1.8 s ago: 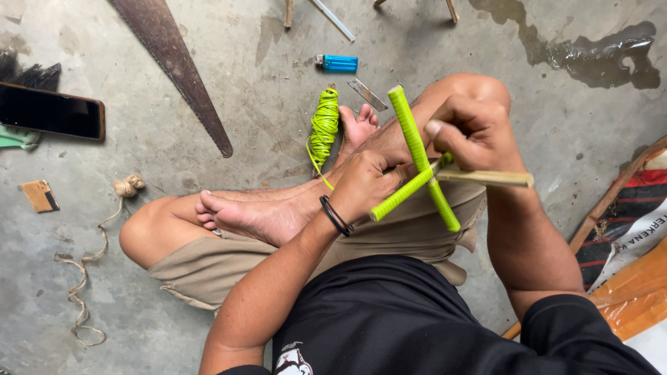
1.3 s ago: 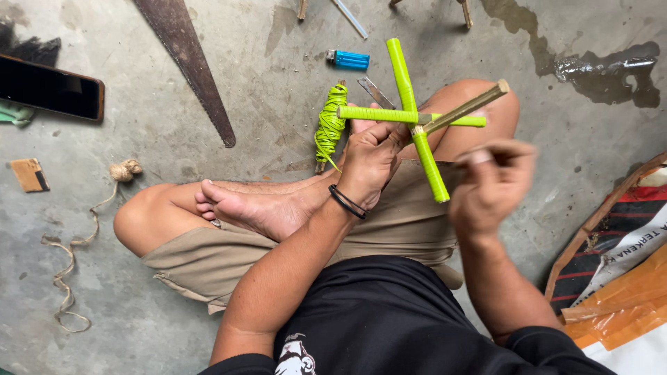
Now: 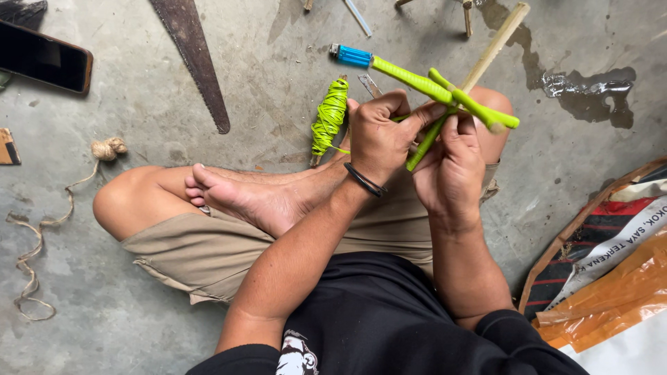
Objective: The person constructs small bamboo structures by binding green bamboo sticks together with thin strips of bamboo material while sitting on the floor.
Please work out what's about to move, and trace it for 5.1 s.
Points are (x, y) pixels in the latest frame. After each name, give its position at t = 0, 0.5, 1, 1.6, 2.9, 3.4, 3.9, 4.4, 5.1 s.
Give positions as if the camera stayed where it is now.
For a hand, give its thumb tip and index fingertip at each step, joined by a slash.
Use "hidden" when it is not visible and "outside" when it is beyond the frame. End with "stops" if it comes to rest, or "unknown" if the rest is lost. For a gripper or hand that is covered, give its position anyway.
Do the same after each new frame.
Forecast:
bamboo cross frame wrapped in green strip: (454, 101) (450, 105) (453, 122) (456, 130) (458, 131) (449, 141) (450, 141) (441, 116) (437, 124)
left hand: (440, 105)/(404, 132) (432, 114)/(402, 141) (433, 129)/(415, 143) (425, 145)/(430, 145) (433, 122)/(404, 133) (428, 121)/(399, 131) (428, 125)/(396, 130) (414, 113)/(388, 135) (391, 138)/(365, 100)
right hand: (456, 118)/(451, 97) (455, 117)/(437, 112) (468, 131)/(442, 130) (469, 138)/(447, 140) (464, 141)/(436, 153) (465, 154)/(429, 164) (444, 161)/(448, 152) (444, 131)/(447, 127) (434, 136)/(434, 144)

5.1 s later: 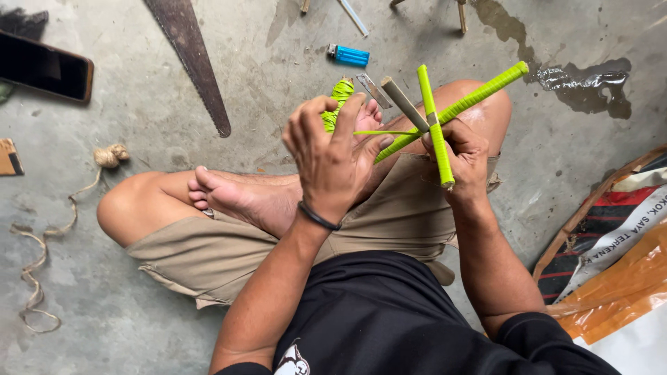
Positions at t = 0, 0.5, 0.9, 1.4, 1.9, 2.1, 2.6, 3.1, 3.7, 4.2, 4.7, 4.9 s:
bamboo cross frame wrapped in green strip: (430, 124) (407, 139) (399, 151) (381, 175) (381, 169) (387, 169) (384, 175) (438, 174) (457, 183) (438, 176) stops
left hand: (387, 138)/(359, 102) (394, 163)/(400, 147) (330, 160)/(323, 151) (374, 196)/(374, 165) (374, 178)/(368, 180) (373, 170)/(370, 174) (367, 181)/(365, 181) (419, 183)/(421, 176) (444, 181)/(443, 177) (421, 172)/(421, 171) (415, 190)/(415, 190) (412, 190)/(422, 180)
right hand: (429, 136)/(429, 143) (413, 147)/(404, 155) (402, 162)/(402, 170) (383, 187)/(382, 191) (399, 187)/(401, 178) (397, 182)/(405, 168) (398, 183)/(406, 177) (458, 188)/(465, 186) (472, 187)/(474, 185) (439, 194)/(450, 186) (445, 189)/(453, 185) (448, 188)/(456, 183)

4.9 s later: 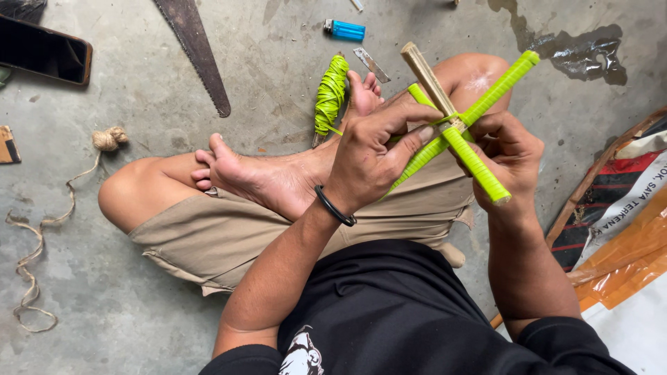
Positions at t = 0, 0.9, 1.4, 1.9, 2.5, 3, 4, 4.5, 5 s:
bamboo cross frame wrapped in green strip: (453, 124) (458, 134) (456, 138) (454, 138) (456, 128) (452, 128) (447, 116) (446, 97) (442, 103)
left hand: (432, 132)/(442, 120) (421, 137)/(449, 129) (415, 140)/(434, 137) (411, 140)/(430, 138) (419, 138)/(438, 133) (412, 136)/(435, 134) (410, 130)/(431, 124) (417, 118)/(432, 103) (419, 114)/(435, 104)
right hand: (464, 139)/(472, 134) (463, 145)/(470, 140) (462, 154)/(457, 144) (445, 155)/(453, 144) (453, 147)/(453, 138) (457, 149)/(467, 143) (442, 134)/(449, 125) (450, 104)/(458, 94) (454, 116)/(457, 107)

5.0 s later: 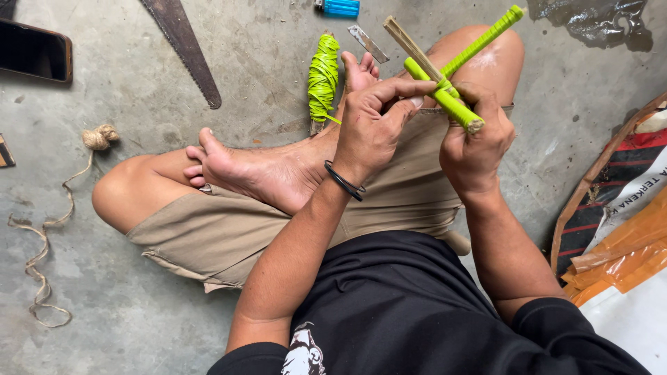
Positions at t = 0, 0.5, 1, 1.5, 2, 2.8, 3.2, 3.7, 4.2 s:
bamboo cross frame wrapped in green strip: (442, 87) (435, 100) (427, 108) (435, 109) (432, 109) (432, 105) (430, 105) (426, 109) (433, 88)
left hand: (418, 100)/(434, 89) (406, 106)/(426, 95) (394, 119)/(412, 99) (398, 116)/(414, 97) (393, 116)/(409, 99) (396, 122)/(412, 102) (395, 117)/(410, 100) (394, 121)/(412, 104) (409, 106)/(423, 91)
right hand: (456, 100)/(459, 91) (453, 102)/(457, 101) (434, 123)/(446, 117) (440, 117)/(440, 115) (435, 127)/(438, 108) (434, 124)/(438, 115) (439, 125)/(439, 119) (431, 141)/(432, 123) (443, 104)/(448, 92)

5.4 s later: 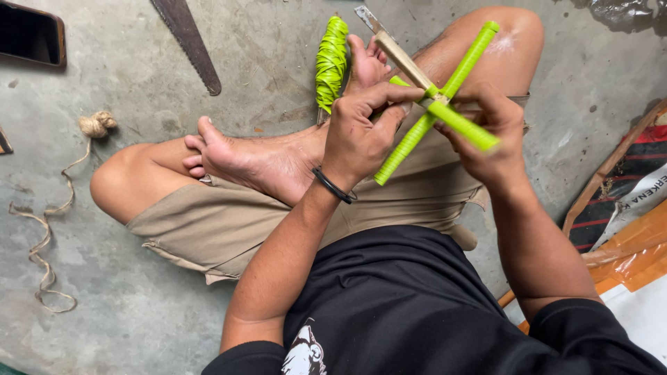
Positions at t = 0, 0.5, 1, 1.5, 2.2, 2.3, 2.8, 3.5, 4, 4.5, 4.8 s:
bamboo cross frame wrapped in green strip: (437, 99) (438, 88) (434, 89) (432, 98) (444, 91) (451, 86) (494, 51) (444, 83) (438, 102) (433, 112) (434, 106)
left hand: (401, 108)/(418, 92) (403, 101)/(417, 88) (399, 104)/(410, 90) (396, 109)/(410, 98) (408, 101)/(423, 85) (418, 96)/(431, 84) (460, 68)/(477, 53) (406, 90)/(426, 74) (396, 103)/(418, 85) (391, 105)/(407, 94) (393, 102)/(411, 88)
right hand: (439, 117)/(449, 105) (445, 96)/(450, 79) (443, 107)/(438, 105) (450, 117)/(444, 113) (440, 118)/(447, 117) (452, 113)/(454, 108) (502, 67)/(510, 61) (461, 87)/(465, 83) (453, 106)/(456, 102) (444, 127)/(452, 108) (443, 120)/(449, 109)

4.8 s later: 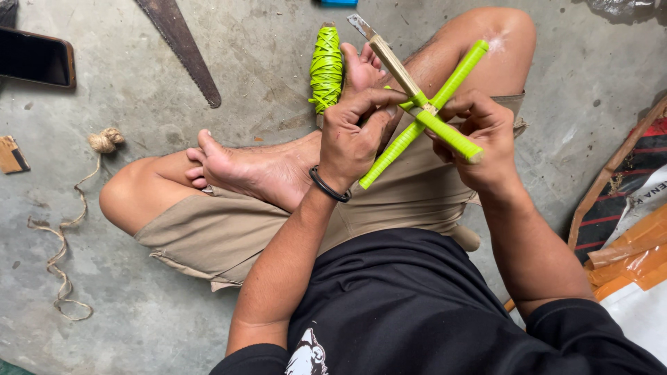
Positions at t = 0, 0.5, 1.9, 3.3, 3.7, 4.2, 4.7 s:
bamboo cross frame wrapped in green strip: (427, 110) (432, 89) (428, 86) (418, 81) (425, 92) (423, 97) (422, 81)
left hand: (386, 109)/(402, 94) (397, 100)/(407, 84) (397, 101)/(407, 88) (387, 94)/(394, 73) (385, 99)/(395, 84) stops
right hand: (437, 124)/(443, 113) (443, 86)/(448, 75) (443, 94)/(441, 97) (438, 83)/(444, 79) (439, 97)/(444, 92) (425, 109)/(429, 104) (428, 95)/(438, 82)

